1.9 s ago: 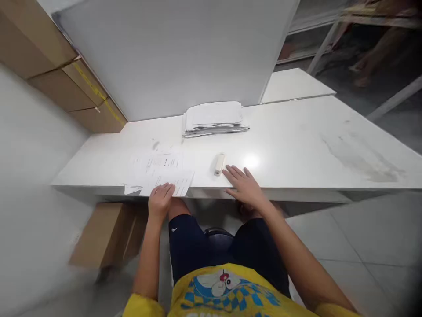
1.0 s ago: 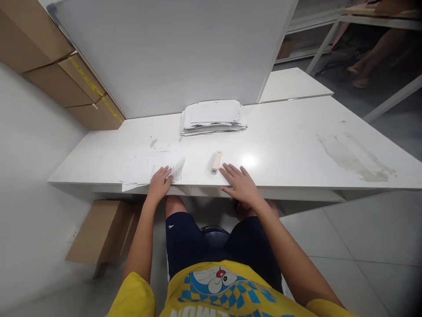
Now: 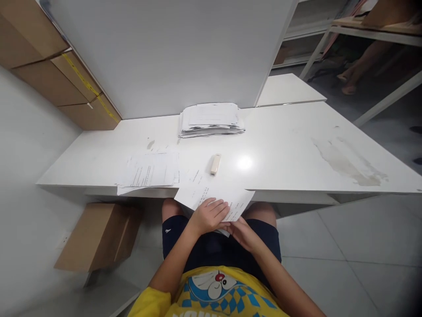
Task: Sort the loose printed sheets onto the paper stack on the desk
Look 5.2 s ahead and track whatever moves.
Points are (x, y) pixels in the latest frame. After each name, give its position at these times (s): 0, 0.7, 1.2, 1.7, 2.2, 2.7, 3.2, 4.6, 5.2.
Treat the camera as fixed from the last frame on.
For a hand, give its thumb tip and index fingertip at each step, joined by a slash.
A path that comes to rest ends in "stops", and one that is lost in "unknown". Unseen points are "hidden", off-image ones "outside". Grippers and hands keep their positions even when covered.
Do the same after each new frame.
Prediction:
printed sheets with sparse text: (214, 199) (207, 195) (213, 184) (222, 203) (215, 172) (217, 170) (205, 172) (237, 195) (238, 191)
left hand: (229, 224)/(232, 209) (196, 205)/(206, 194) (177, 188)/(173, 173) (189, 199)/(184, 185) (180, 175)/(183, 167) (192, 172)/(188, 168) (185, 171)/(182, 169) (205, 174)/(211, 168) (212, 179)/(215, 165)
right hand: (227, 217)/(219, 210) (234, 210)/(225, 199) (236, 191)/(234, 181) (241, 213)/(239, 209) (237, 176)/(237, 170) (241, 167)/(241, 163) (232, 165)/(228, 161) (263, 203)/(260, 195) (262, 199)/(258, 193)

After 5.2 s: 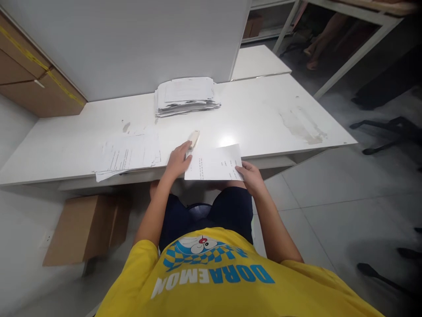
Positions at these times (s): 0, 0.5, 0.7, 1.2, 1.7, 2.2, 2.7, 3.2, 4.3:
printed sheets with sparse text: (213, 164) (211, 152) (213, 150) (215, 154) (224, 86) (189, 97) (183, 97) stops
printed sheets with dense paragraphs: (128, 153) (128, 153) (128, 153) (128, 153) (128, 153) (128, 153) (121, 160) (126, 162) (120, 164)
left hand: (189, 156)/(191, 143) (195, 136)/(194, 124) (198, 137)/(199, 132) (197, 135)/(197, 131) (190, 139)/(187, 132) (193, 141)/(188, 134) (196, 144)/(188, 129) (198, 145)/(196, 130) (202, 147)/(203, 135)
right hand: (233, 167)/(231, 164) (233, 150)/(230, 148) (232, 148)/(229, 146) (235, 150)/(232, 149) (245, 88)/(242, 83) (210, 97)/(208, 92) (145, 170)/(141, 157) (155, 162)/(154, 156) (146, 174)/(154, 174)

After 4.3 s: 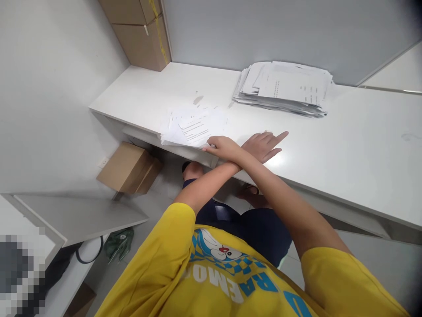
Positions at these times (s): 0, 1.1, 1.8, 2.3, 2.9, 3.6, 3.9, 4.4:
printed sheets with dense paragraphs: (198, 129) (205, 123) (205, 121) (205, 119) (248, 143) (231, 205) (204, 211) (212, 209)
left hand: (281, 148)/(288, 135) (282, 149)/(285, 132) (271, 134)/(274, 113) (277, 141)/(275, 121) (197, 134)/(219, 129) (211, 173)/(215, 161) (192, 181)/(194, 182) (186, 191)/(186, 183)
right hand: (203, 148)/(209, 152) (207, 144)/(207, 133) unknown

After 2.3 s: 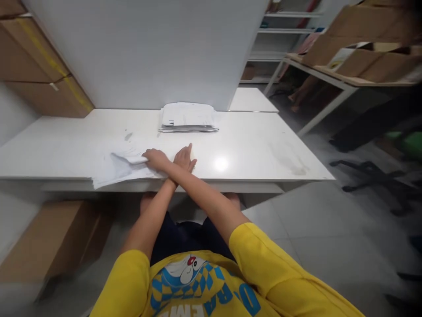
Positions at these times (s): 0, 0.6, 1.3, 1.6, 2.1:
printed sheets with dense paragraphs: (134, 159) (153, 176) (170, 229) (160, 249) (164, 235)
left hand: (197, 161)/(192, 147) (125, 176)/(145, 166) (156, 204)/(158, 192) (145, 221)/(149, 221) (130, 236)/(134, 226)
right hand: (150, 161)/(146, 160) (192, 168)/(178, 164) (196, 235)/(183, 240) (183, 257)/(170, 262) (192, 231)/(183, 208)

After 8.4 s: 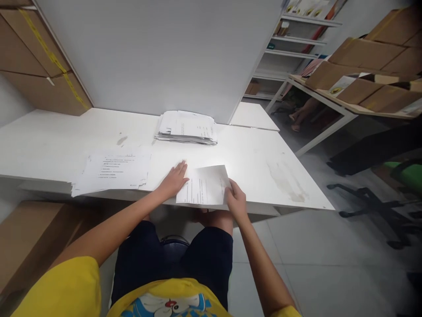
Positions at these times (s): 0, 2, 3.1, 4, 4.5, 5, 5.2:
printed sheets with dense paragraphs: (203, 186) (191, 125) stops
printed sheets with a list: (115, 168) (118, 169) (134, 256) (222, 182) (220, 174) (249, 173) (244, 176)
right hand: (228, 188)/(225, 179) (142, 179)/(138, 174) (186, 240)/(174, 236) (232, 200)/(226, 190) (228, 200)/(232, 186) (250, 176)/(258, 166) (248, 184)/(256, 175)

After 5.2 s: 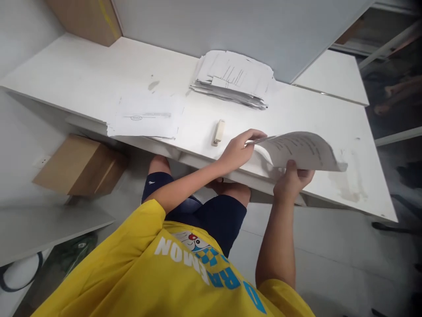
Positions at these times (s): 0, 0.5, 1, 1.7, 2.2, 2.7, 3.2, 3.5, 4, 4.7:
printed sheets with a list: (298, 151) (281, 148) (283, 145) (255, 156) (222, 168) (220, 165) (234, 163) (234, 162) (240, 165) (242, 69)
small cream stapler: (218, 132) (218, 132) (218, 132) (218, 132) (218, 132) (218, 132) (218, 132) (218, 132) (222, 121) hidden
left hand: (253, 145)/(269, 139) (245, 137)/(255, 136) (250, 138)/(255, 136) (219, 144)/(224, 144) (197, 154)/(194, 162) (197, 151)/(194, 160) (210, 146)/(214, 140) (214, 147)/(224, 136) (225, 144)/(228, 137) (222, 146)/(230, 119)
right hand: (290, 162)/(306, 154) (285, 154)/(304, 141) (286, 153)/(296, 144) (274, 163)/(272, 162) (250, 181)/(254, 171) (247, 176)/(248, 168) (260, 176)/(260, 169) (262, 177)/(262, 169) (272, 181)/(274, 173) (269, 86)/(271, 75)

